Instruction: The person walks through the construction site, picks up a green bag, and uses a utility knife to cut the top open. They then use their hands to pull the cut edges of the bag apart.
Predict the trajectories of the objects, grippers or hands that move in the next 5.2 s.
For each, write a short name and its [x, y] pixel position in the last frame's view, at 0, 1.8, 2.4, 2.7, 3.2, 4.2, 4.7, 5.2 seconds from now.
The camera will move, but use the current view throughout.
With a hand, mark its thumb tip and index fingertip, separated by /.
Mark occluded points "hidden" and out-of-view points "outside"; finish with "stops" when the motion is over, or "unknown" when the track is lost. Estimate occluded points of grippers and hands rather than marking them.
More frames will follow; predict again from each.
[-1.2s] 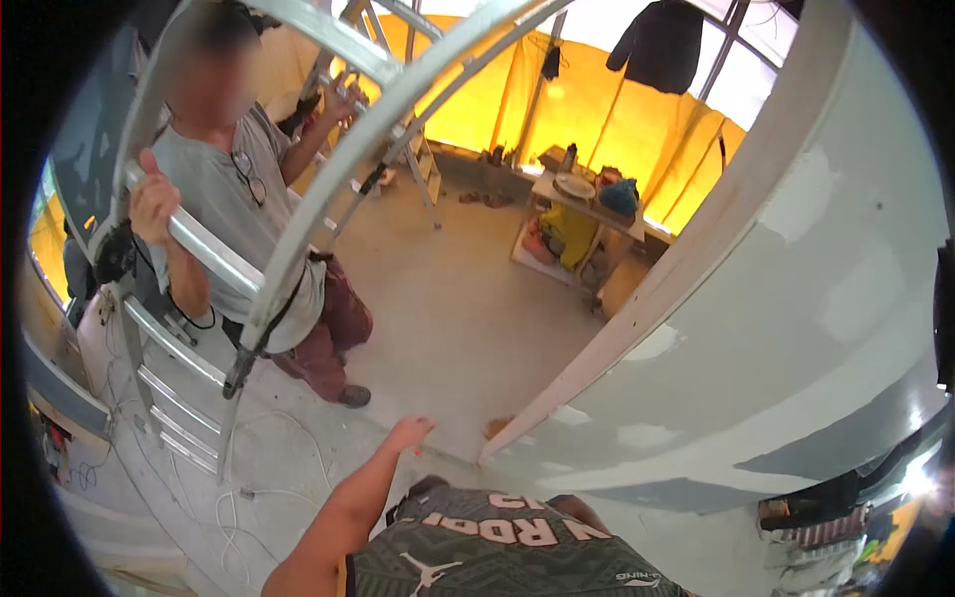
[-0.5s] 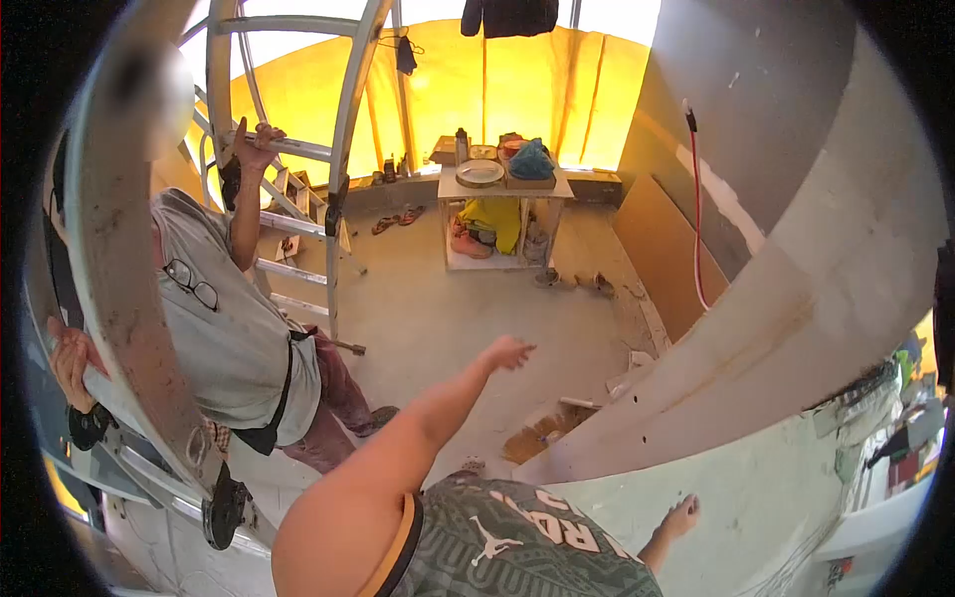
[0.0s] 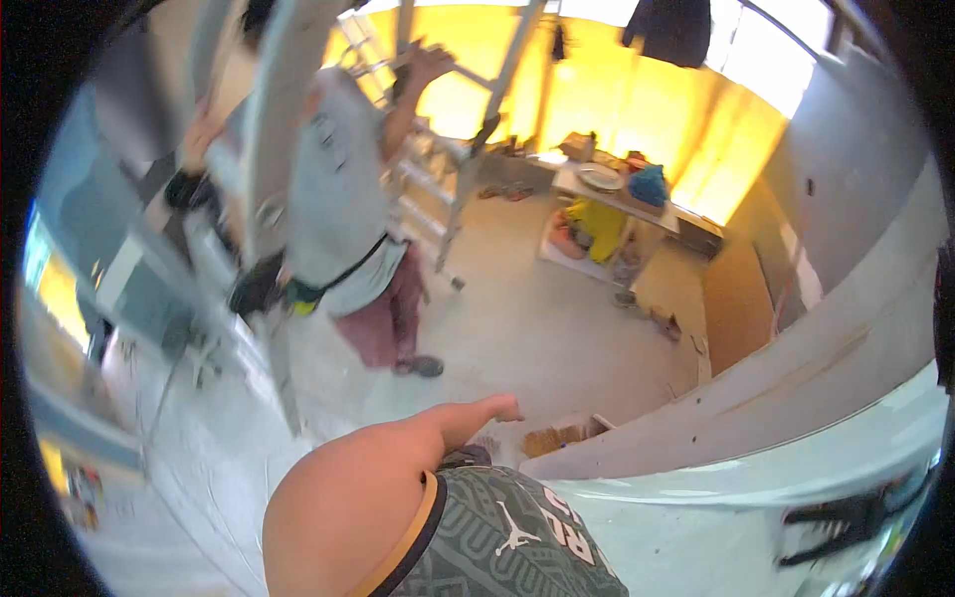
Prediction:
yellow utility knife: hidden hidden hidden [345, 78] [345, 78] [323, 98] [306, 116] [270, 265]
left hand: [526, 413]/[510, 413] [195, 480]/[199, 484] [205, 295]/[206, 302] [252, 229]/[251, 235] [300, 91]/[302, 92] [330, 75]/[335, 74] [310, 111]/[319, 113] [264, 254]/[269, 266]
right hand: [569, 528]/[567, 529] [264, 394]/[273, 395] [282, 298]/[287, 303] [326, 314]/[328, 316] [361, 211]/[360, 215] [300, 254]/[300, 259] [261, 318]/[262, 327] [221, 354]/[221, 356]

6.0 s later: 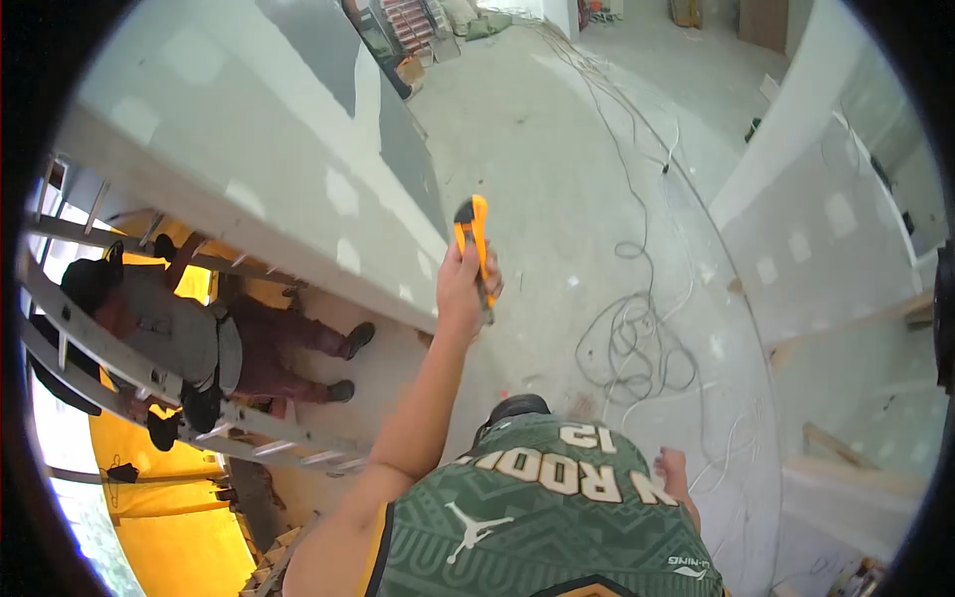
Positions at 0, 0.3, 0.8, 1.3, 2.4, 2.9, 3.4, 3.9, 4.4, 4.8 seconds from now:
yellow utility knife: [476, 254] [509, 260] [504, 133] [508, 96] [492, 3] [472, 13] outside outside outside outside
left hand: [468, 236]/[484, 237] [516, 254]/[509, 272] [507, 122]/[504, 136] [514, 90]/[513, 97] outside/[493, 3] [476, 12]/[474, 14] outside outside [488, 8]/[494, 10] [496, 27]/[500, 29]
right hand: [658, 445]/[656, 450] [679, 250]/[679, 257] [669, 224]/[673, 225] [611, 63]/[615, 68] [570, 13]/[572, 15] outside outside outside outside outside

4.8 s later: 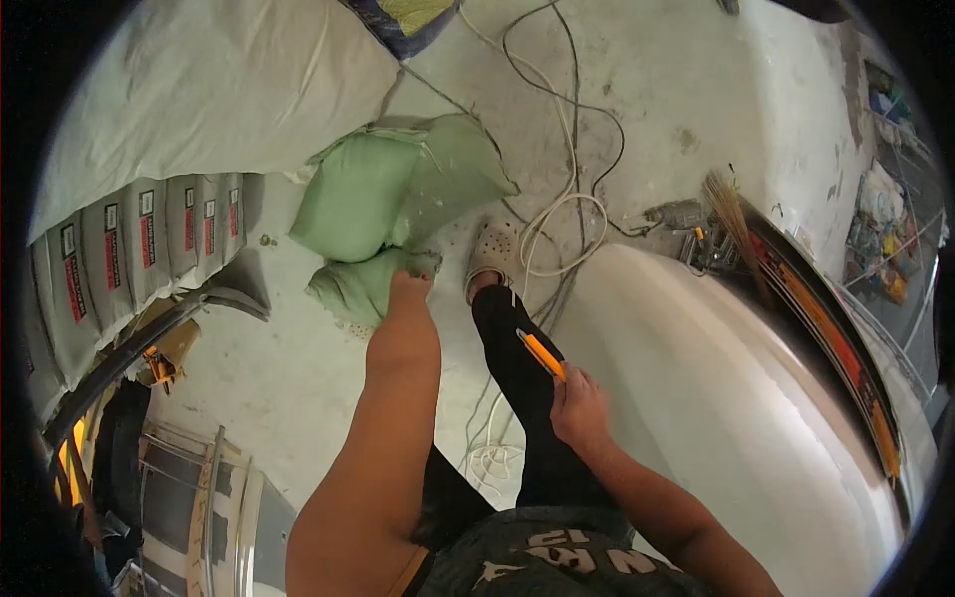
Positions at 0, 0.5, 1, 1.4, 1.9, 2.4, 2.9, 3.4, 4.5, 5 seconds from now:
yellow utility knife: [545, 358] [518, 379] [573, 423] [681, 396] [818, 308] [818, 279] [892, 161] [838, 248] [897, 220] [886, 121]
small green woven sack: [366, 287] [372, 291] [321, 378] [286, 405] [268, 311] [398, 102] outside outside [784, 84] [784, 84]
left hand: [403, 265]/[414, 274] [398, 295]/[412, 315] [309, 461]/[314, 479] [331, 562]/[322, 565] [379, 554]/[356, 546] [722, 100]/[673, 106] unknown
right hand: [560, 378]/[567, 361] [532, 397]/[539, 382] [586, 436]/[589, 429] [697, 396]/[693, 383] [825, 317]/[812, 313] [823, 292]/[815, 293] [897, 176]/[889, 175] [841, 254]/[835, 258] [899, 221]/[896, 223] [890, 127]/[885, 124]

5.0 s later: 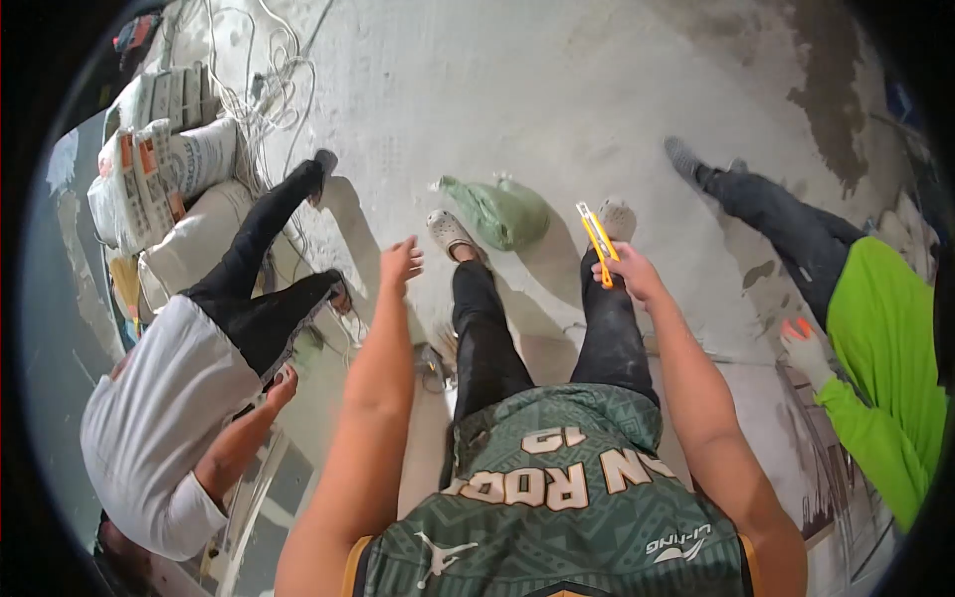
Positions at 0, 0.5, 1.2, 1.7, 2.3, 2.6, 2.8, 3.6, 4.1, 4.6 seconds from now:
yellow utility knife: [598, 243] [539, 271] [556, 237] [539, 242] [506, 226] [507, 219] [505, 219] [514, 213] [527, 229] [516, 255]
left hand: [417, 233]/[418, 241] [490, 209]/[473, 224] [502, 254]/[493, 262] [460, 209]/[452, 225] [467, 228]/[465, 219] [469, 213]/[466, 216] [448, 206]/[456, 219] [461, 225]/[446, 244] [493, 260]/[492, 262] [456, 216]/[432, 231]
right hand: [604, 256]/[602, 249] [540, 279]/[541, 279] [553, 249]/[557, 246] [538, 249]/[542, 250] [513, 228]/[510, 237] [512, 217]/[514, 233] [510, 217]/[516, 235] [520, 214]/[522, 231] [530, 227]/[531, 243] [506, 255]/[508, 263]

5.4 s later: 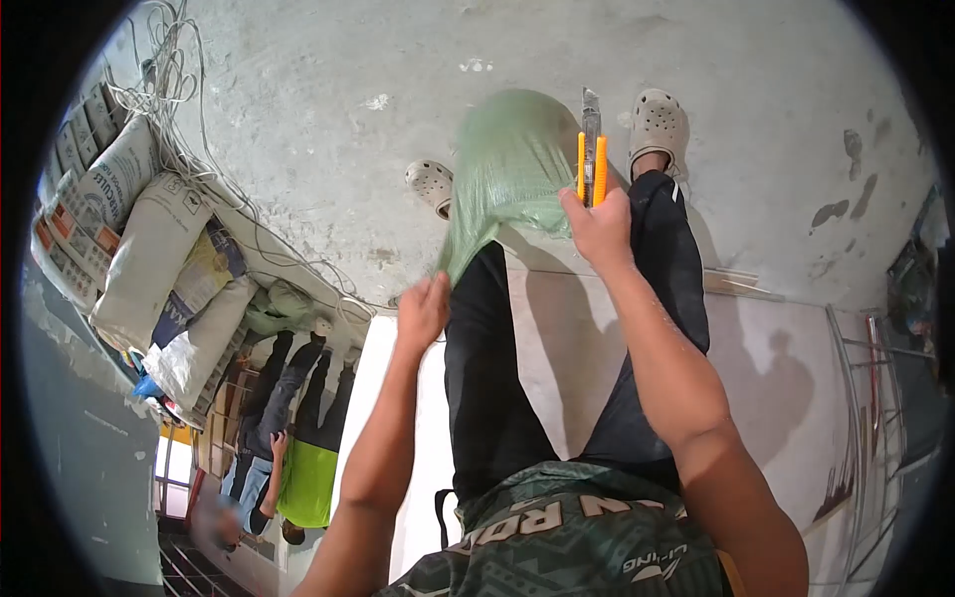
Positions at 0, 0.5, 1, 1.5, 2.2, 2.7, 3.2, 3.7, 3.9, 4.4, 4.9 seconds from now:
yellow utility knife: [591, 157] [599, 132] [605, 131] [599, 124] [593, 121] [569, 146] [397, 225] [392, 255] [398, 261] [400, 268] [402, 291]
small green woven sack: [512, 164] [505, 147] [535, 148] [536, 149] [533, 146] [491, 159] [444, 199] [436, 217] stops
left hand: [444, 269]/[443, 296] [461, 247]/[466, 271] [446, 113]/[428, 136] [491, 104]/[483, 105] [487, 112]/[456, 105] [439, 245]/[465, 256] [449, 238]/[459, 246] [431, 259]/[444, 254] [427, 257]/[439, 255] [422, 258]/[433, 255] [398, 258]/[408, 259]
right hand: [562, 189]/[575, 187] [565, 154]/[581, 157] [590, 141]/[592, 158] [587, 130]/[587, 153] [581, 127]/[582, 150] [568, 142]/[564, 162] [397, 233]/[415, 234] [383, 254]/[389, 239] [391, 257]/[397, 250] [387, 263]/[397, 254] [388, 283]/[393, 271]

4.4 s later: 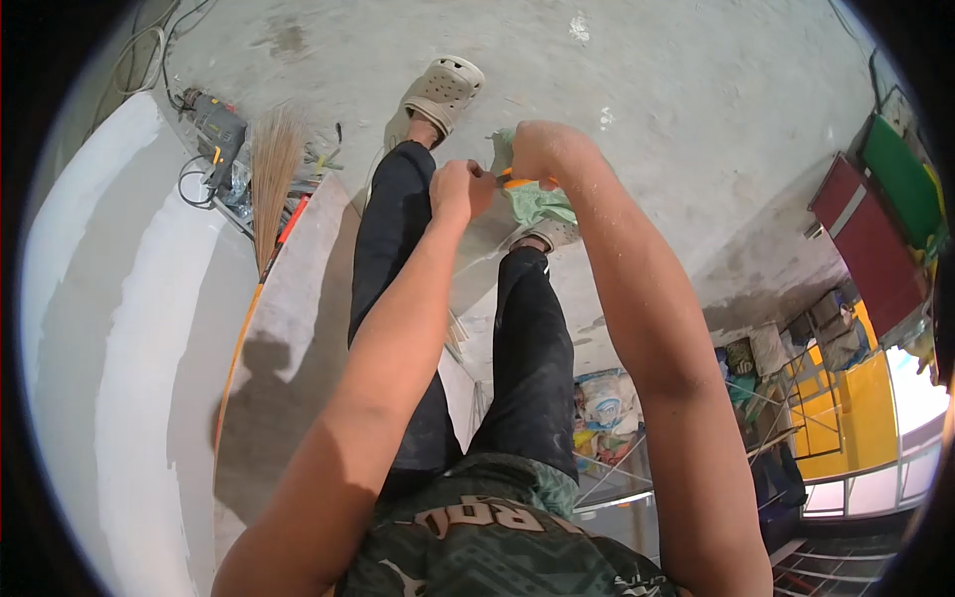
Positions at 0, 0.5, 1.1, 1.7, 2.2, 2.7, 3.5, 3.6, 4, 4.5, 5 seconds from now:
yellow utility knife: [521, 179] [579, 243] [537, 155] [542, 170] [589, 159] [587, 163] [728, 399] [721, 385] [648, 373] [700, 473] outside
small green woven sack: [534, 185] [534, 185] [567, 181] [572, 176] [564, 180] [567, 182] [552, 178] [552, 178] [552, 178] [552, 178] hidden
thin piece of string: hidden hidden hidden hidden hidden hidden hidden hidden [641, 491] outside outside
left hand: [489, 173]/[481, 174] [475, 138]/[467, 147] [521, 203]/[513, 196] [532, 192]/[530, 184] [546, 195]/[543, 191] [553, 192]/[551, 189] [672, 302]/[669, 287] [667, 306]/[651, 295] [634, 514]/[596, 531] outside outside
right hand: [535, 167]/[534, 168] [605, 239]/[609, 235] [538, 173]/[543, 161] [547, 179]/[545, 171] [584, 168]/[586, 165] [568, 171]/[571, 172] [748, 389]/[744, 391] [736, 374]/[731, 377] [645, 365]/[638, 365] [688, 484]/[693, 471] outside

